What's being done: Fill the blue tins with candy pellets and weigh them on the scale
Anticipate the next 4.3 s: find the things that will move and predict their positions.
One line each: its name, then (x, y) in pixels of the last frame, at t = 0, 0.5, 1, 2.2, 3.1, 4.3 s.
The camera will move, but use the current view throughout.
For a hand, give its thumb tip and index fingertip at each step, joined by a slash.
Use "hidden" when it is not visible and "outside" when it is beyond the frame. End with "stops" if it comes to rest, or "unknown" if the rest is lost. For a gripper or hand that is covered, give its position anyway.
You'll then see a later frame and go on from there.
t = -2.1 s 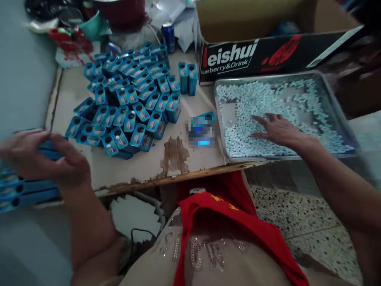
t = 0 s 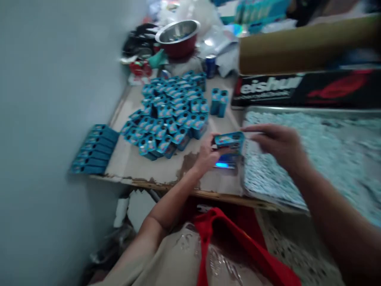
blue candy tin: (228, 142) (99, 107) (114, 132) (113, 123) stops
blue candy tin: (182, 137) (182, 137) (182, 137) (182, 137) (182, 137) (275, 143)
handful of pale candy pellets: hidden hidden hidden hidden (322, 156) (321, 136)
left hand: (231, 150)/(222, 137) (105, 104)/(96, 100) (120, 121)/(112, 126) (178, 161)/(188, 155) (210, 152)/(204, 136) (278, 151)/(277, 138)

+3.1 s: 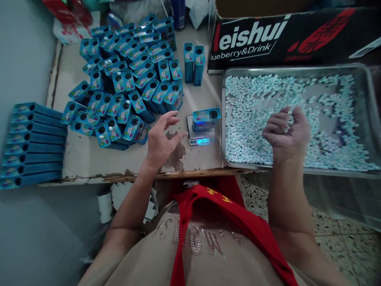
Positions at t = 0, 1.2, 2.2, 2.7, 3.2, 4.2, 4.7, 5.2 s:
blue candy tin: (206, 118) (257, 110) (205, 118) (205, 118) (205, 118) (201, 120) (202, 114) (202, 114)
handful of pale candy pellets: (289, 119) (300, 98) (259, 117) (251, 114) hidden hidden hidden hidden
left hand: (187, 132)/(178, 113) (254, 120)/(255, 105) (192, 125)/(181, 110) (180, 132)/(174, 120) (188, 130)/(182, 116) (186, 135)/(187, 123) (175, 130)/(177, 120) (169, 124)/(171, 122)
right hand: (294, 104)/(288, 108) outside/(308, 86) (252, 110)/(257, 107) (240, 103)/(243, 102) (232, 109)/(238, 100) (208, 120)/(209, 112) (260, 125)/(257, 122) (276, 113)/(270, 113)

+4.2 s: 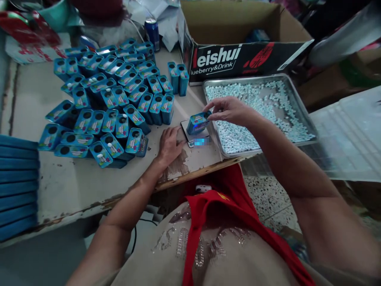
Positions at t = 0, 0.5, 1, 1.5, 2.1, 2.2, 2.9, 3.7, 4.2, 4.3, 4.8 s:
left hand: (182, 141)/(182, 129) (171, 138)/(172, 128) (166, 132)/(167, 131) (185, 112)/(178, 113) (203, 97)/(196, 95) (200, 96)/(193, 93) (270, 134)/(267, 130) (183, 170)/(183, 161) (183, 170)/(181, 159) (182, 169)/(179, 159) (182, 162)/(181, 153)
right hand: (204, 121)/(203, 115) (242, 121)/(239, 118) (250, 110)/(247, 110) (292, 110)/(286, 108) (265, 119)/(262, 126) (263, 116)/(261, 123) (245, 130)/(252, 133) (219, 118)/(212, 122) (213, 117)/(203, 121) (214, 117)/(202, 120) (237, 113)/(235, 113)

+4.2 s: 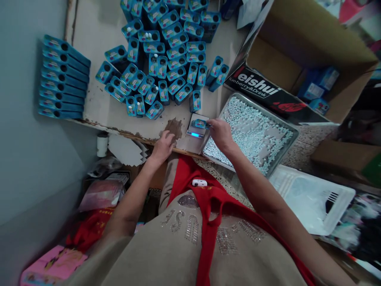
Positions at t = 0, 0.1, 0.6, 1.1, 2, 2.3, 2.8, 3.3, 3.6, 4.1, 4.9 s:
blue candy tin: (200, 124) (200, 124) (200, 124) (200, 124) (153, 96) (64, 18) (57, 32) stops
blue candy tin: (117, 55) (117, 55) (117, 55) (117, 55) (117, 55) (117, 55) (117, 55) (102, 43) (191, 98) (198, 125) (199, 124)
left hand: (171, 144)/(175, 137) (171, 143)/(174, 136) (173, 140)/(176, 134) (175, 139)/(179, 132) (156, 102)/(155, 89) (71, 27)/(71, 22) (86, 55)/(87, 38) (79, 51)/(80, 53) (97, 43)/(76, 36) (154, 128)/(156, 126) (169, 143)/(172, 131)
right hand: (212, 127)/(205, 124) (212, 128)/(204, 122) (225, 138)/(226, 135) (213, 128)/(207, 124) (228, 142)/(228, 143) (212, 132)/(214, 137) (130, 63)/(126, 62) (114, 49)/(104, 39) (192, 106)/(188, 96) (204, 130)/(207, 118) (222, 137)/(225, 137)

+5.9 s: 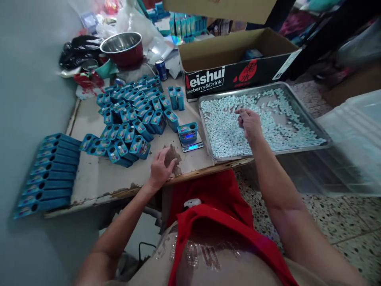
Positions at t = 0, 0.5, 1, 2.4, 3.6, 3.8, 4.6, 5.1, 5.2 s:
blue candy tin: (188, 132) (205, 116) (221, 117) (189, 129) (226, 116) (226, 119) (184, 130) stops
handful of pale candy pellets: (243, 118) (243, 108) (238, 103) (238, 120) (255, 104) (250, 113) hidden hidden hidden
left hand: (174, 158)/(170, 148) (206, 121)/(202, 111) (223, 122)/(221, 112) (190, 131)/(183, 122) (226, 122)/(227, 109) (224, 124)/(225, 112) (186, 132)/(182, 123) (179, 133)/(175, 124) (177, 134)/(173, 125)
right hand: (239, 104)/(239, 113) (245, 81)/(238, 96) (253, 74)/(233, 87) (231, 111)/(231, 118) (261, 89)/(254, 100) (251, 102)/(250, 107) (235, 112)/(237, 115) stops

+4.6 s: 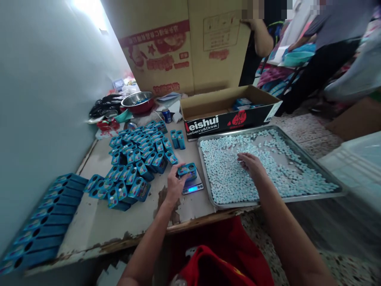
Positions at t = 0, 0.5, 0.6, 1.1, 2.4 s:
left hand: (189, 174)/(185, 165) (182, 177)/(178, 168) (180, 178)/(176, 169) (176, 177)/(175, 173) unknown

